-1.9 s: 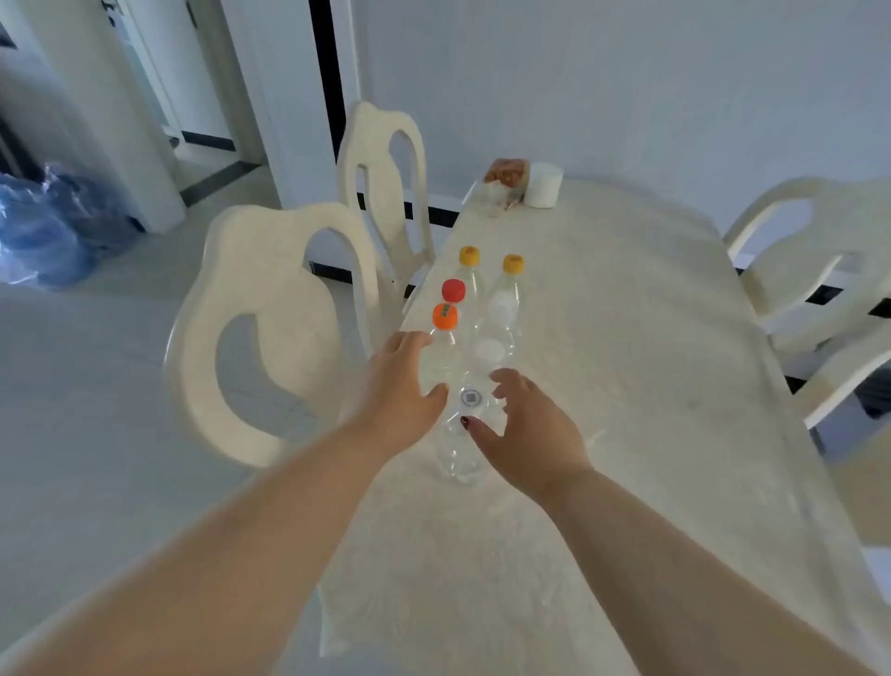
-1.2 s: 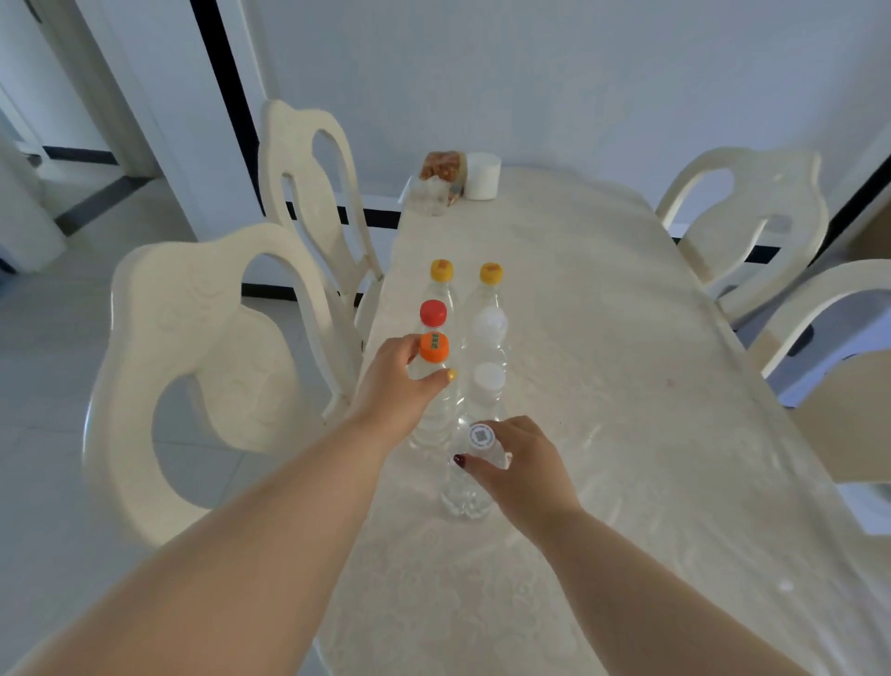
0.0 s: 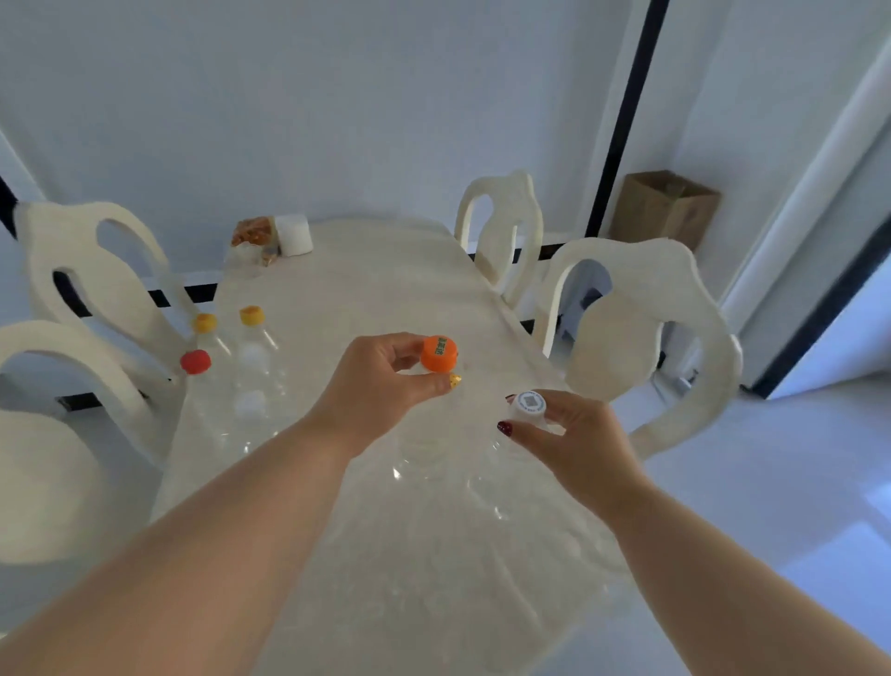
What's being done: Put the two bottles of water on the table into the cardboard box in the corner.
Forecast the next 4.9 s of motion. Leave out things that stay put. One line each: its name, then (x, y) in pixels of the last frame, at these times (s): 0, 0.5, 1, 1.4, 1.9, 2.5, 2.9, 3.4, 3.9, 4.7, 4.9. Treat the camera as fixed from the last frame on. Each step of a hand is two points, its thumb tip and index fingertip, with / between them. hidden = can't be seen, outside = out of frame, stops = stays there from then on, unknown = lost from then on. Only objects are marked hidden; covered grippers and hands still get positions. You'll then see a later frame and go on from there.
clear bottle with orange cap: (430, 415) (779, 388) (882, 284) (823, 226) (761, 179) (705, 143) (689, 146) (654, 185) (647, 200) stops
clear bottle with small printed white cap: (511, 463) outside outside (889, 234) (803, 180) (734, 144) (705, 151) (669, 189) (657, 204) stops
left hand: (455, 382)/(455, 356) (821, 349)/(824, 325) outside (856, 194)/(852, 184) (779, 154)/(775, 146) (717, 123)/(714, 118) (697, 127)/(690, 125) (663, 172)/(657, 169) (650, 188)/(643, 186) (648, 186)/(640, 180) (652, 180)/(645, 173)
right hand: (499, 429)/(505, 410) outside outside outside (803, 160)/(799, 158) (736, 128)/(735, 126) (703, 139)/(702, 136) (671, 180)/(669, 179) (665, 191)/(660, 193) (664, 190)/(659, 189) (667, 184)/(663, 182)

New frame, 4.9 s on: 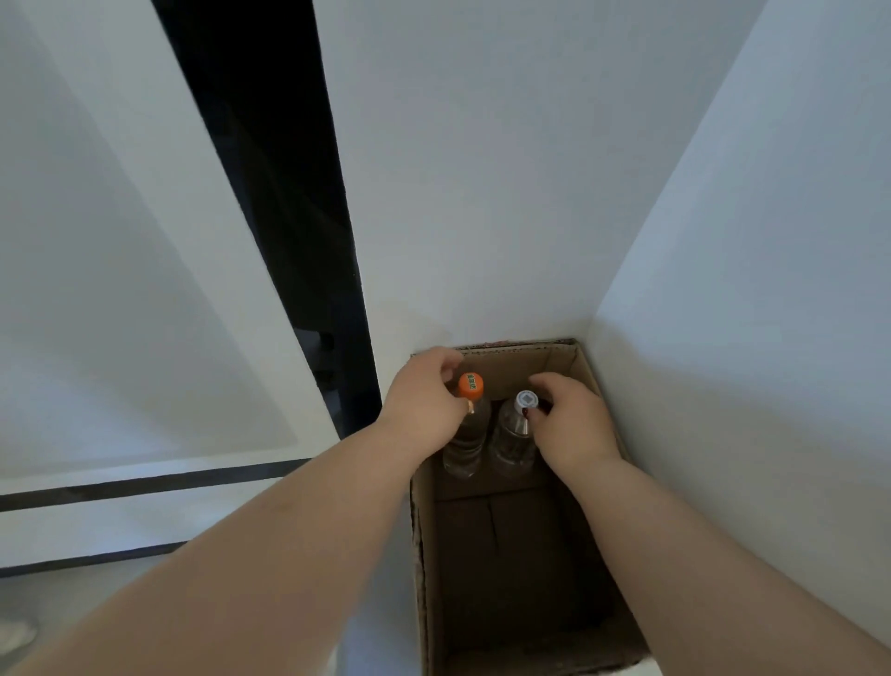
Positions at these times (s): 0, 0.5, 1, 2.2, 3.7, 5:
left hand: (464, 405)/(460, 354) (360, 491)/(345, 383) unknown
right hand: (536, 404)/(534, 376) (526, 495)/(538, 423) unknown

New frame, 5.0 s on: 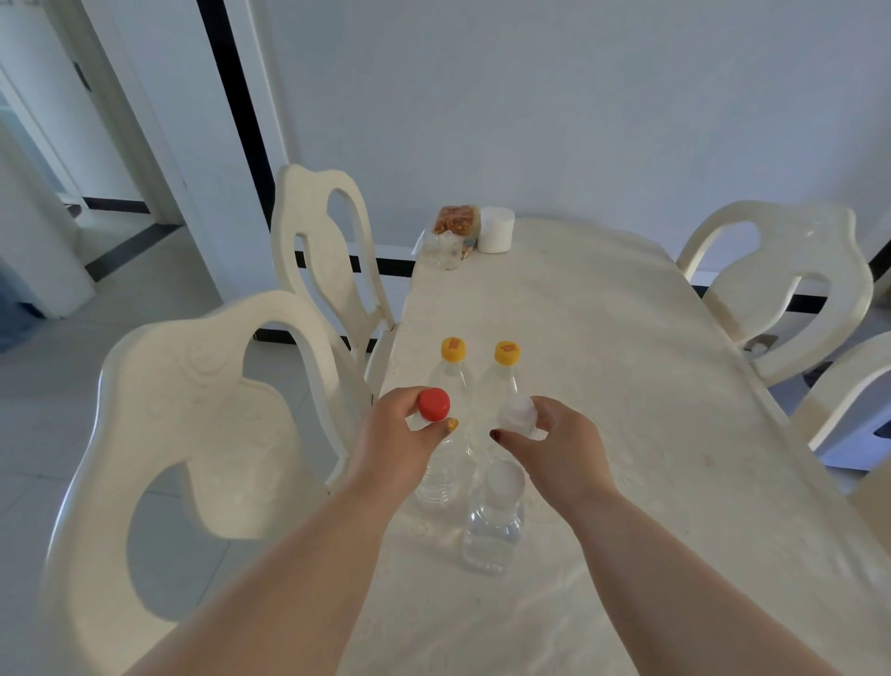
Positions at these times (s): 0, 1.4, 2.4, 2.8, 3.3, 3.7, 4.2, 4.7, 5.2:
ribbed clear bottle with red cap: (439, 454) outside outside outside outside outside outside outside outside
curvy clear bottle with frosted cap: (511, 446) outside outside outside outside outside outside outside outside
left hand: (454, 417)/(445, 400) outside outside outside outside outside outside outside outside
right hand: (498, 430)/(510, 420) outside outside outside outside outside outside outside outside

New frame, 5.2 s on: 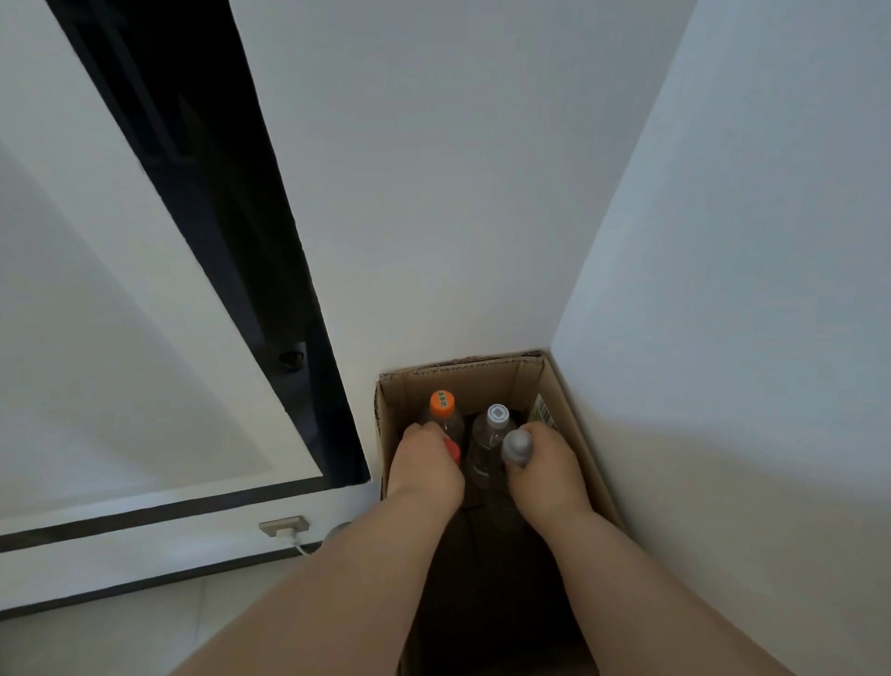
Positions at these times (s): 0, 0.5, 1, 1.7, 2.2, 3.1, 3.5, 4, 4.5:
ribbed clear bottle with red cap: (454, 463) (450, 494) (450, 515) (451, 518) (447, 532) (429, 626) stops
curvy clear bottle with frosted cap: (510, 481) (509, 495) (510, 509) (506, 512) (505, 515) (488, 673) (488, 673) (488, 673) hidden
left hand: (448, 469)/(441, 435) (452, 486)/(450, 433) (441, 496)/(451, 493) (443, 499)/(455, 479) (455, 495)/(457, 446) unknown
right hand: (515, 454)/(513, 457) (518, 480)/(512, 440) (521, 490)/(520, 475) (517, 496)/(512, 474) (511, 495)/(503, 443) unknown

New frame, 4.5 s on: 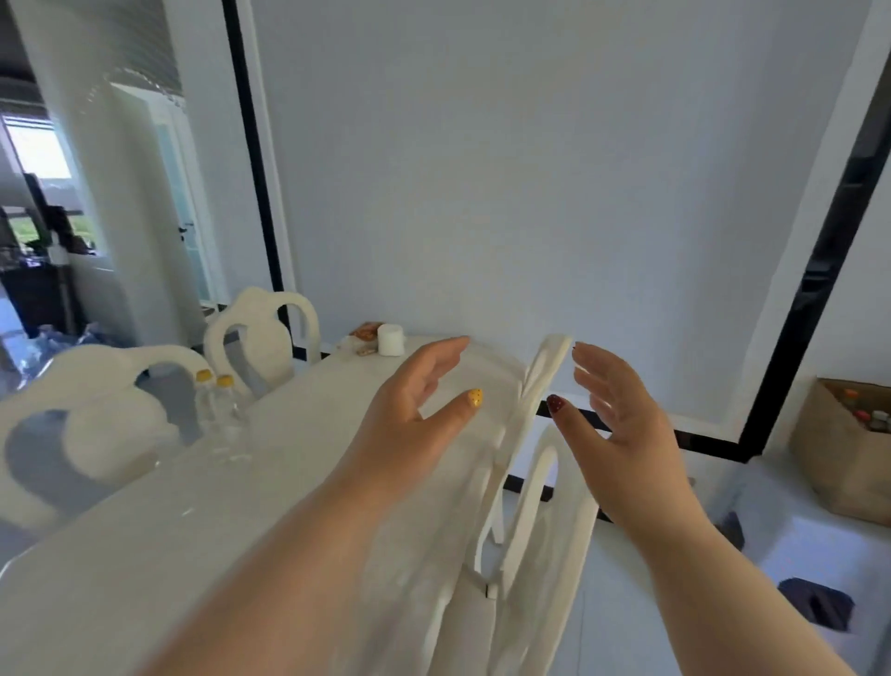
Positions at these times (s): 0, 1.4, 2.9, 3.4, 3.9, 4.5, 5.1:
clear bottle with yellow cap: (209, 408) (209, 408) (158, 422) (126, 445) (149, 666) outside outside
clear bottle with wide white cap: (232, 440) (232, 440) (191, 495) (255, 571) outside outside outside
left hand: (474, 395)/(472, 342) (126, 378)/(133, 358) (154, 392)/(164, 384) (112, 408)/(121, 399) (127, 601)/(159, 587) outside outside
right hand: (557, 401)/(575, 345) (136, 424)/(165, 397) (130, 443)/(146, 436) (107, 463)/(126, 455) outside outside outside

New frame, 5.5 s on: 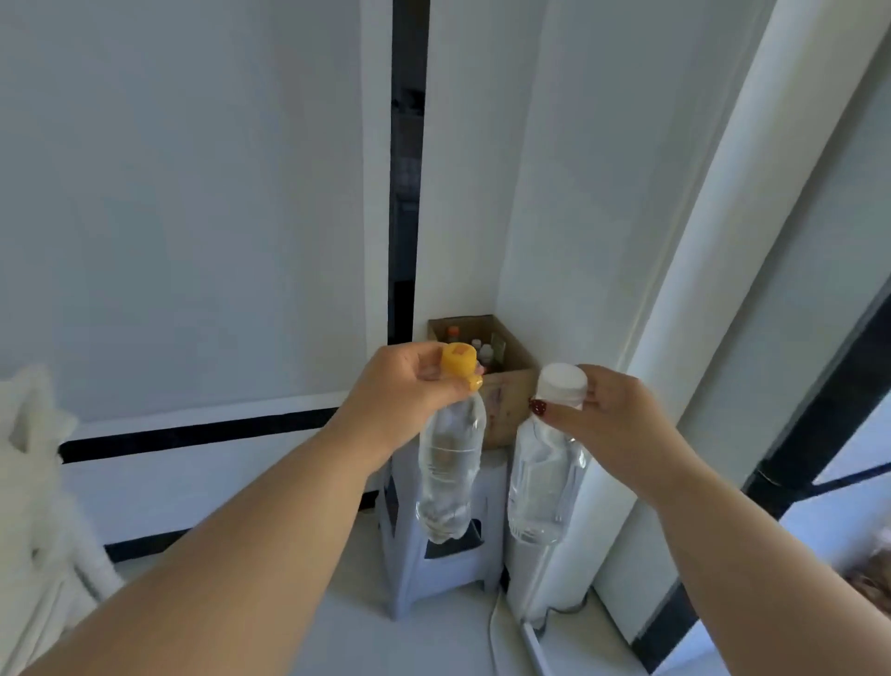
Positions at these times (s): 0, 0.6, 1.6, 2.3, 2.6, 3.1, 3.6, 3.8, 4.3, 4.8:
clear bottle with yellow cap: (450, 446) (474, 278) (471, 350) (467, 373) (468, 369) (468, 371) (470, 368) (469, 369) (469, 369) hidden
clear bottle with wide white cap: (547, 460) (514, 287) (496, 353) (494, 379) (493, 380) (493, 379) (494, 372) (495, 367) (495, 367) hidden
left hand: (482, 379)/(485, 360) (480, 261)/(483, 248) (473, 348)/(473, 343) (463, 367)/(468, 362) (465, 370)/(469, 360) (462, 367)/(468, 362) (469, 374)/(476, 364) (476, 356)/(472, 336) (460, 320)/(449, 291) (428, 321)/(415, 274)
right hand: (531, 404)/(539, 384) (510, 275)/(514, 268) (496, 356)/(494, 348) (499, 376)/(496, 375) (496, 378)/(494, 376) (496, 377)/(495, 376) (492, 374)/(487, 371) (492, 356)/(487, 347) (485, 318)/(487, 292) (466, 325)/(474, 289)

